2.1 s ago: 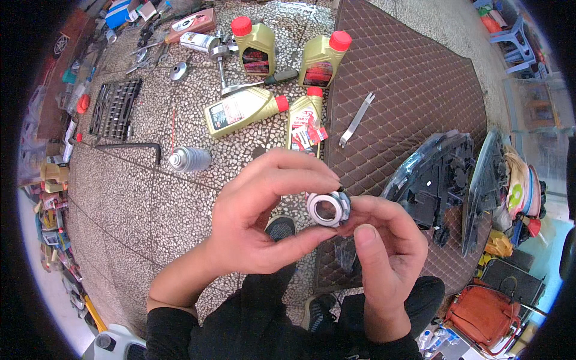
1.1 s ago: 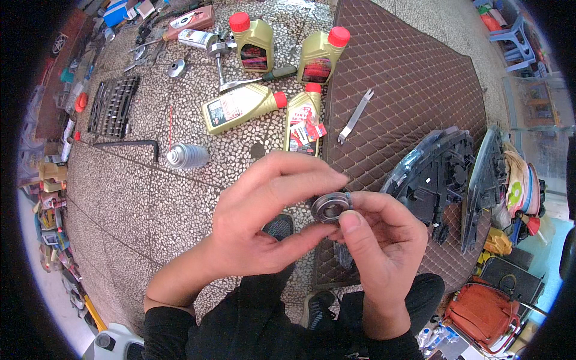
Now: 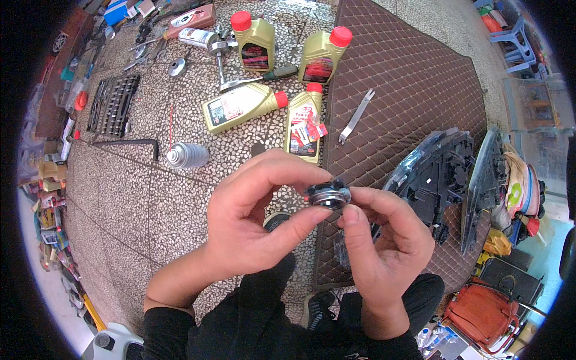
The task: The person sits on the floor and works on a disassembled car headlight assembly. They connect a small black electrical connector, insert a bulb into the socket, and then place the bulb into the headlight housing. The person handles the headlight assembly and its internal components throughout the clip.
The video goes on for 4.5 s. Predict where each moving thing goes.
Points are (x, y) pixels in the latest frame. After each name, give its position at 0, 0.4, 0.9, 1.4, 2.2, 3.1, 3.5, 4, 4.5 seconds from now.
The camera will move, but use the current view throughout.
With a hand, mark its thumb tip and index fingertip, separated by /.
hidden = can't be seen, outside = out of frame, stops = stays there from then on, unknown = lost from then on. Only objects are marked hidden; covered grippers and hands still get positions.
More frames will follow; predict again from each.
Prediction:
round black and metal bulb socket: (328, 194) (329, 194) (327, 194) (322, 192) (322, 197) (327, 200) (327, 196) (317, 185) (326, 194)
left hand: (323, 216)/(324, 177) (324, 213)/(323, 176) (320, 212)/(319, 178) (325, 211)/(307, 180) (324, 216)/(303, 186) (326, 216)/(314, 191) (327, 212)/(308, 185) (320, 204)/(304, 174) (327, 214)/(313, 181)
right hand: (344, 210)/(355, 189) (345, 207)/(355, 188) (340, 209)/(352, 189) (343, 206)/(354, 191) (338, 208)/(350, 200) (342, 212)/(352, 203) (353, 205)/(361, 201) (360, 204)/(351, 194) (343, 208)/(354, 198)

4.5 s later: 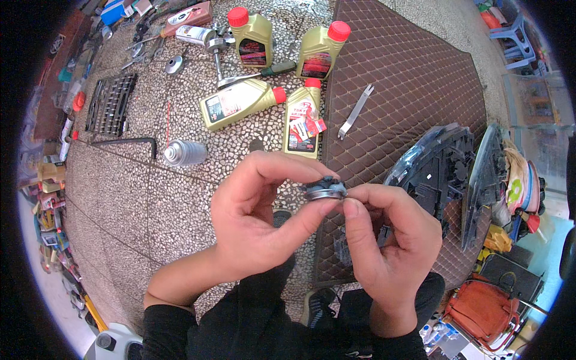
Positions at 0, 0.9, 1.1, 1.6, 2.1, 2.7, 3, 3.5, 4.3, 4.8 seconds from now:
round black and metal bulb socket: (325, 189) (331, 195) (326, 191) (328, 195) (325, 186) (324, 188) (316, 175) (319, 180) (326, 197) (329, 195)
left hand: (326, 209)/(311, 175) (330, 204)/(324, 185) (324, 203)/(317, 179) (325, 204)/(321, 185) (323, 204)/(313, 175) (327, 204)/(319, 178) (317, 192)/(305, 161) (320, 196)/(308, 162) (326, 223)/(318, 175) (328, 214)/(326, 177)
right hand: (343, 204)/(354, 193) (349, 201)/(351, 197) (344, 200)/(349, 194) (344, 200)/(351, 197) (346, 199)/(351, 194) (343, 202)/(352, 197) (381, 197)/(387, 193) (368, 204)/(363, 192) (357, 206)/(366, 184) (352, 205)/(360, 175)

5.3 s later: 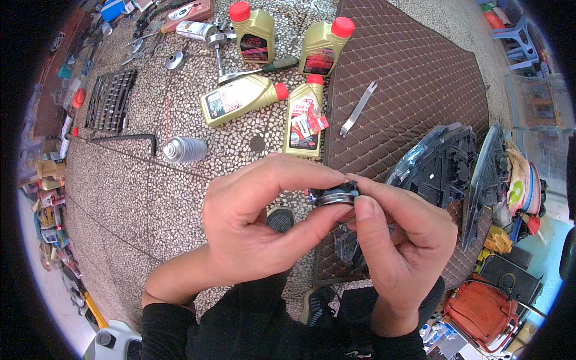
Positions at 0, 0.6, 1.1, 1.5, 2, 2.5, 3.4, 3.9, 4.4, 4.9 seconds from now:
left hand: (334, 210)/(334, 177) (331, 207)/(329, 175) (328, 206)/(325, 176) (327, 206)/(325, 176) (325, 206)/(327, 176) (328, 201)/(329, 173) (330, 203)/(324, 168) (330, 207)/(324, 168) (323, 204)/(333, 164) (314, 184)/(342, 164)
right hand: (353, 206)/(358, 179) (354, 203)/(354, 177) (350, 203)/(352, 178) (349, 204)/(349, 176) (355, 198)/(352, 171) (355, 202)/(353, 168) (357, 199)/(356, 168) (358, 199)/(356, 170) (370, 201)/(368, 173) (341, 223)/(366, 171)

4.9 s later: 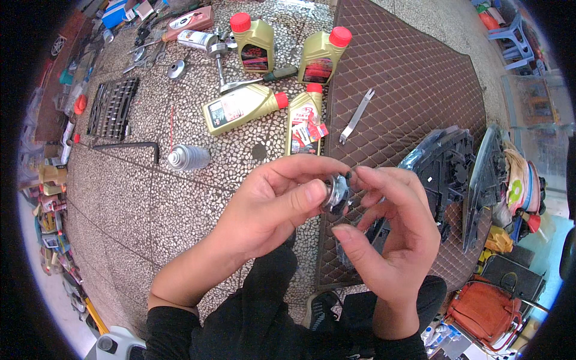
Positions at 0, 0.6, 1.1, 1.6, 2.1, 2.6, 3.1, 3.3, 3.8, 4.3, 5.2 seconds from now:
round black and metal bulb socket: (337, 193) (353, 190) (358, 199) (360, 210) (355, 230) (367, 237) (367, 204) (365, 204) (363, 204) (359, 224) (380, 260)
left hand: (316, 188)/(342, 169) (331, 197)/(342, 169) (335, 218)/(342, 183) (330, 216)/(345, 194) (329, 234)/(347, 221) (333, 209)/(335, 203) (346, 216)/(361, 181) (345, 215)/(360, 181) (343, 212)/(357, 185) (351, 234)/(358, 213) (347, 200)/(355, 191)
right hand: (342, 224)/(364, 174) (348, 215)/(368, 169) (369, 214)/(352, 174) (381, 224)/(349, 183) (371, 234)/(340, 213) (394, 235)/(342, 218) (361, 219)/(384, 183) (358, 220)/(383, 184) (355, 221)/(380, 191) (354, 237)/(372, 219) (384, 263)/(383, 262)

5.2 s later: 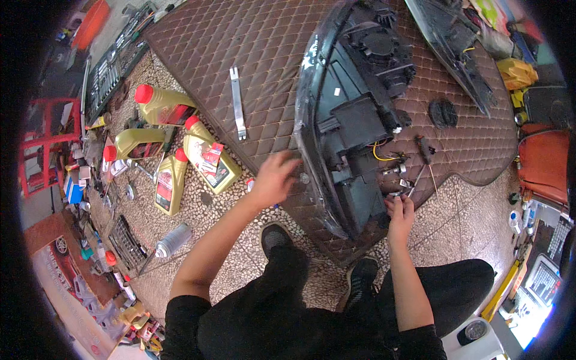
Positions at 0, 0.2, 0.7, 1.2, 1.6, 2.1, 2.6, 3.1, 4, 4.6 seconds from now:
round black and metal bulb socket: (393, 197) (397, 195) (407, 187) (424, 192) (509, 250) (419, 215) (385, 219) (376, 219) (376, 217) (350, 232)
small halogen bulb: (304, 178) (302, 175) (296, 163) (286, 143) (450, 148) (449, 160) stops
black car headlight assembly: (351, 117) (351, 117) (351, 117) (351, 117) (351, 117) (351, 117) (353, 109) (349, 112) (345, 113) (336, 113)
left hand: (295, 177)/(297, 163) (304, 189)/(310, 176) (315, 196)/(318, 191) (287, 153)/(290, 133) (446, 153)/(440, 144) (417, 70)/(418, 55) (305, 65)/(305, 79) (296, 75)/(305, 88) (283, 89)/(303, 101) (270, 93)/(284, 94)
right hand: (398, 198)/(399, 195) (399, 196)/(400, 193) (403, 192)/(404, 189) (429, 192)/(430, 187) (505, 261)/(499, 242) (416, 217)/(413, 213) (384, 225)/(381, 216) (376, 221)/(369, 213) (375, 218)/(370, 213) (349, 235)/(346, 225)

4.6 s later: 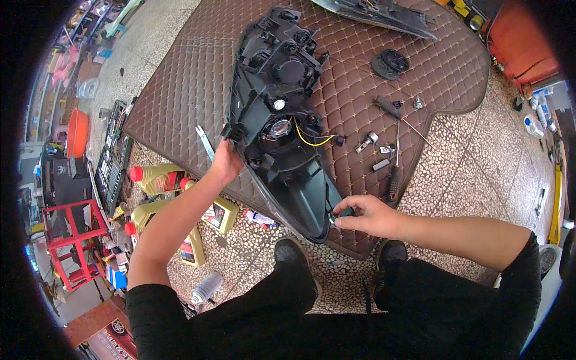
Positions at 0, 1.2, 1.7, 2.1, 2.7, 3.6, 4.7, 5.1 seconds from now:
round black and metal bulb socket: (334, 219) (347, 214) (367, 194) (362, 187) (363, 194) stops
black car headlight assembly: (281, 121) (284, 123) (284, 123) (283, 124) (285, 123) (285, 127) (283, 133) (280, 136)
black connector with yellow wire: (339, 140) (339, 140) (339, 140) (339, 140) (339, 140) (337, 134) (319, 72) (312, 79)
right hand: (336, 222)/(335, 215) (348, 219)/(348, 211) (367, 201)/(371, 188) (369, 201)/(365, 190) (368, 186)/(371, 179) (337, 137)/(340, 134) (298, 78)/(312, 80) (288, 84)/(306, 85)

